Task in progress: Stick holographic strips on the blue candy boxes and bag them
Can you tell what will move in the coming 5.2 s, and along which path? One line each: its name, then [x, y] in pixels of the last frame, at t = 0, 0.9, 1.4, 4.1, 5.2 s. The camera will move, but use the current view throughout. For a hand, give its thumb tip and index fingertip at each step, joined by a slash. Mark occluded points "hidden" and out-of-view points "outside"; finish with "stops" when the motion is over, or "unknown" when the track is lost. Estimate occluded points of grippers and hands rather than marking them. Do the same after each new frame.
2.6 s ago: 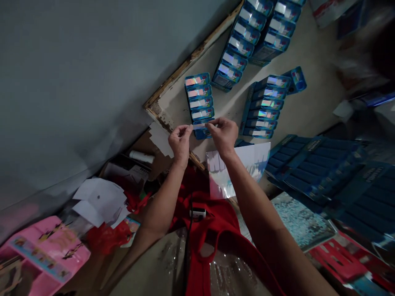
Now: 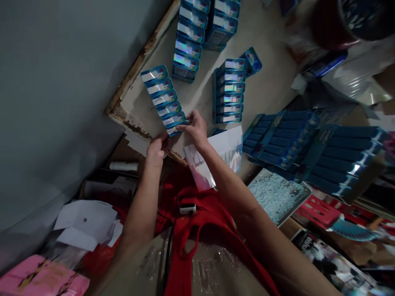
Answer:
holographic sticker sheet: [215, 158] [218, 160] [217, 156] [191, 116] hidden
right hand: [178, 124]/[186, 120] [237, 148]/[244, 140] [236, 152]/[239, 147] [219, 78]/[215, 74] [171, 133]/[170, 136]

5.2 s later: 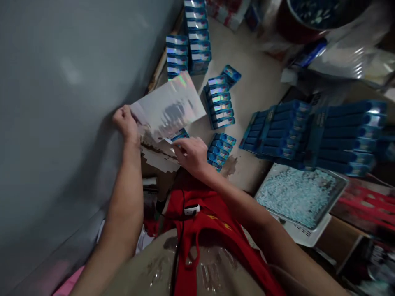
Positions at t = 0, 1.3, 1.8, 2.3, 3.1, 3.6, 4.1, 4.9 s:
holographic sticker sheet: hidden [169, 102] [169, 102] [169, 102] [169, 102] [169, 102] [168, 108] [172, 115]
holographic strip: [169, 141] [224, 134] [225, 136] stops
holographic strip: hidden hidden hidden [229, 148] [221, 142] [224, 146] stops
right hand: [173, 144]/[173, 146] [230, 135]/[227, 140] unknown

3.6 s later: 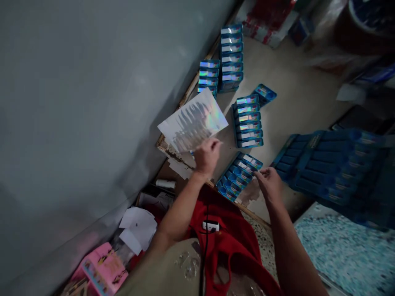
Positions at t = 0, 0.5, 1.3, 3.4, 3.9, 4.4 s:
holographic sticker sheet: [193, 122] [194, 123] [198, 129] [200, 126] stops
holographic strip: hidden hidden [195, 153] [244, 173] stops
holographic strip: hidden hidden hidden [242, 188] [237, 179] [236, 179]
left hand: [217, 143]/[216, 142] [168, 126]/[168, 128] [169, 130]/[167, 129] [241, 187]/[234, 185] [233, 173]/[227, 175] [232, 173]/[224, 174]
right hand: [253, 168]/[261, 174] [189, 141]/[186, 135] [194, 155]/[196, 155] [247, 175]/[253, 182] [244, 178]/[253, 181] [243, 179]/[253, 183]

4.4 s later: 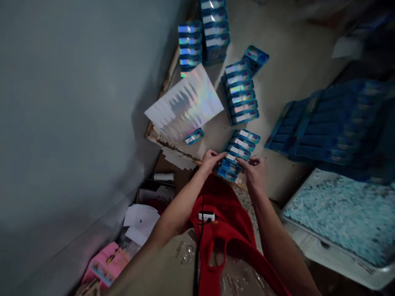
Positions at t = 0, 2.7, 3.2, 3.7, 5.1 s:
left hand: [227, 153]/[219, 156] [225, 159]/[221, 160] [208, 163]/[212, 157] [224, 176]/[218, 175] [229, 144]/[224, 140]

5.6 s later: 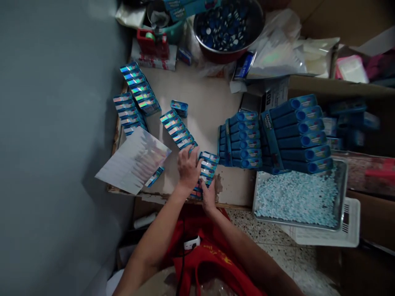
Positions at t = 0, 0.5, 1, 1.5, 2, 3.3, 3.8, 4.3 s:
holographic sticker sheet: [134, 160] [134, 160] [134, 160] [138, 165] [135, 181] [191, 179] stops
pack of blue candy boxes: [197, 158] [198, 137] [199, 116] [199, 113] stops
pack of blue candy boxes: [178, 132] [172, 124] [170, 116] stops
pack of blue candy boxes: [241, 141] [241, 141] [241, 141] [241, 141] [241, 141] [241, 141] [243, 152] [245, 169]
holographic strip: hidden hidden hidden hidden hidden [241, 166] [257, 176] [244, 162]
left hand: [200, 160]/[197, 148] [185, 147]/[193, 138] [178, 141]/[190, 128] [124, 163]/[118, 159] [117, 172]/[120, 171] [217, 138]/[213, 135] unknown

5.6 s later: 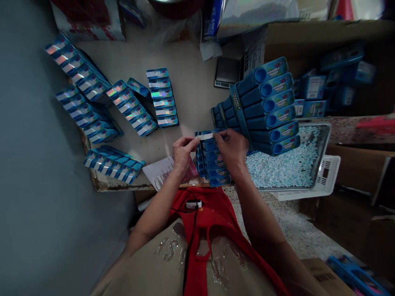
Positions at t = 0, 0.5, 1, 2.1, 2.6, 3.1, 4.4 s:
holographic sticker sheet: [167, 171] [167, 171] [167, 171] [167, 171] [172, 180] [167, 191] [165, 186]
holographic strip: hidden hidden [211, 156] [213, 146] stops
left hand: [201, 139]/[197, 142] [201, 132]/[195, 137] [210, 156]/[204, 159] [205, 142]/[198, 148] [177, 166]/[176, 168] [170, 170]/[170, 173] [209, 155]/[205, 157]
right hand: [216, 133]/[218, 138] [220, 129]/[226, 138] [219, 146]/[230, 143] [223, 143]/[231, 142] [190, 177]/[183, 169] [180, 179]/[171, 171] [222, 154]/[223, 157]

